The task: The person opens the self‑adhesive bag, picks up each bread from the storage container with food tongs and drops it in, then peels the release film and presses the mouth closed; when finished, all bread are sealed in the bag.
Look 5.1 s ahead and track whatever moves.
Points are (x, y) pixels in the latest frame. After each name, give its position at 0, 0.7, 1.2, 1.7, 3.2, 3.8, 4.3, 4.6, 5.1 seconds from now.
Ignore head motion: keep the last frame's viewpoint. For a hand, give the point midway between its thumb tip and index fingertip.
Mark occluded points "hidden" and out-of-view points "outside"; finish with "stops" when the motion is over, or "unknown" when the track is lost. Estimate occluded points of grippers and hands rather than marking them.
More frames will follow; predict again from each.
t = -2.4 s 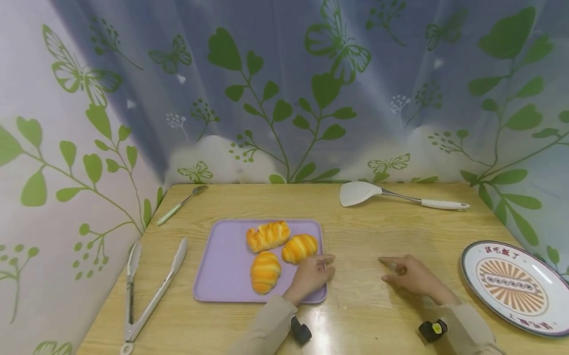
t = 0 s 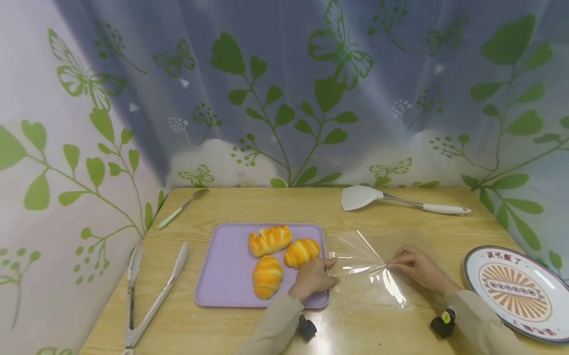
metal food tongs with white tips: (146, 295) (146, 295) (146, 295) (146, 295) (146, 295) (145, 296) (146, 296) (152, 284) (209, 279)
right hand: (384, 263) (391, 258) (394, 255) (395, 251) (408, 245) stops

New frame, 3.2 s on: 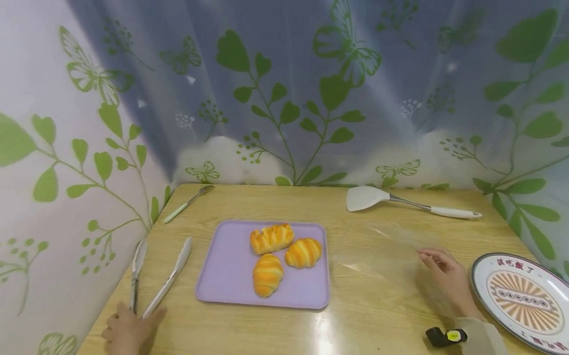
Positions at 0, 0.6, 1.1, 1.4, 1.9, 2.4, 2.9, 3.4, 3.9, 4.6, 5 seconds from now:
metal food tongs with white tips: (150, 289) (149, 288) (150, 289) (155, 278) (210, 275) (226, 285) (226, 293) (224, 293) (229, 289) (278, 262) (302, 257)
striped croissant bread: (268, 274) (268, 274) (268, 274) (268, 274) (268, 274) (268, 274) (268, 274) (268, 272) (275, 265) (325, 248) (348, 251)
right hand: (413, 249) (410, 250) (410, 250) (408, 250) (410, 251) (409, 250) (408, 251) (407, 251) (406, 250) (403, 254) (402, 254)

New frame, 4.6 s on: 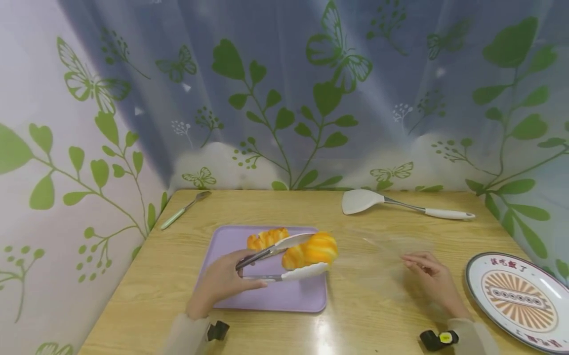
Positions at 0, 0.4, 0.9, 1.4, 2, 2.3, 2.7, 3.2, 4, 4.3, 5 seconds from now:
metal food tongs with white tips: (274, 265) (298, 259) (328, 261) (336, 262) (334, 260) (349, 267) (354, 267) (351, 271) (355, 268) (358, 271) (353, 268)
striped croissant bread: (321, 250) (344, 254) (372, 263) (376, 265) (374, 264) (389, 273) (393, 273) (390, 274) (398, 272) (401, 273) (403, 274)
left hand: (264, 266) (289, 258) (317, 258) (323, 257) (322, 257) (334, 261) (342, 263) (334, 265) (344, 264) stops
right hand: (398, 255) (398, 256) (393, 256) (398, 255) (393, 258) (388, 259) stops

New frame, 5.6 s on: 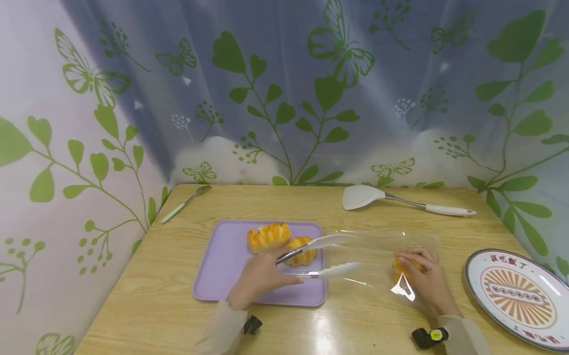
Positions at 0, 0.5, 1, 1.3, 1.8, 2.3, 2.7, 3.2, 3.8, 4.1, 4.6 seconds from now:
metal food tongs with white tips: (309, 261) (269, 267) (259, 270) (259, 269) (260, 269) (266, 266) (288, 258) (321, 254) (330, 259) stops
striped croissant bread: (300, 250) (300, 250) (300, 250) (300, 250) (300, 251) (310, 248) (333, 251) (364, 254) (371, 257) stops
left hand: (300, 260) (263, 268) (252, 272) (254, 271) (253, 271) (259, 268) (279, 257) (307, 253) (319, 259) stops

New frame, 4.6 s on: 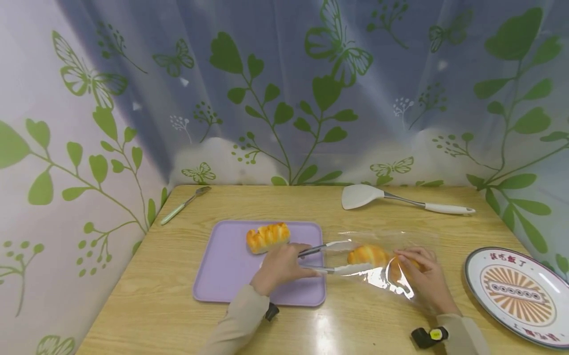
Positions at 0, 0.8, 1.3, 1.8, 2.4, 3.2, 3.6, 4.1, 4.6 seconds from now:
metal food tongs with white tips: (325, 258) (317, 266) (315, 260) (322, 260) (322, 262) (322, 260) (327, 262) (331, 267) (294, 265)
striped croissant bread: (367, 258) (370, 264) (371, 267) (372, 268) (368, 261) (370, 264) (375, 261) (377, 262) (380, 264)
left hand: (314, 258) (305, 264) (301, 256) (309, 254) (310, 260) (310, 256) (316, 261) (319, 267) (284, 264)

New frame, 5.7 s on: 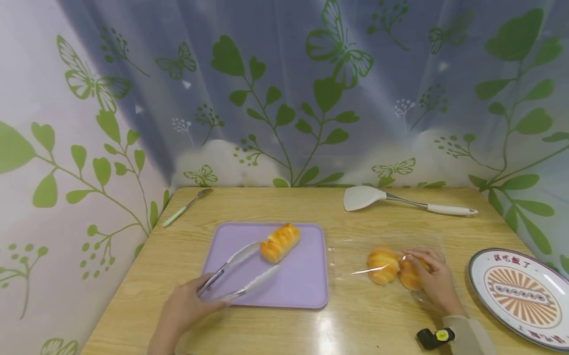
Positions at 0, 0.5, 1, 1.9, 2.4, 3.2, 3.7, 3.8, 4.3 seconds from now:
metal food tongs with white tips: (232, 281) (254, 290) (254, 262) (258, 260) (258, 261) (256, 258) (259, 259) (261, 260) (284, 258)
striped croissant bread: (413, 273) (413, 273) (413, 273) (405, 270) (406, 261) stops
long ridged bread roll: (279, 243) (296, 244) (296, 243) (296, 243) (296, 243) (294, 241) (298, 243) (301, 242) (328, 246)
left hand: (225, 282) (243, 287) (242, 263) (248, 260) (248, 260) (248, 258) (250, 259) (252, 259) (273, 257)
right hand: (399, 251) (399, 251) (398, 250) (382, 255) (386, 244) (378, 243) stops

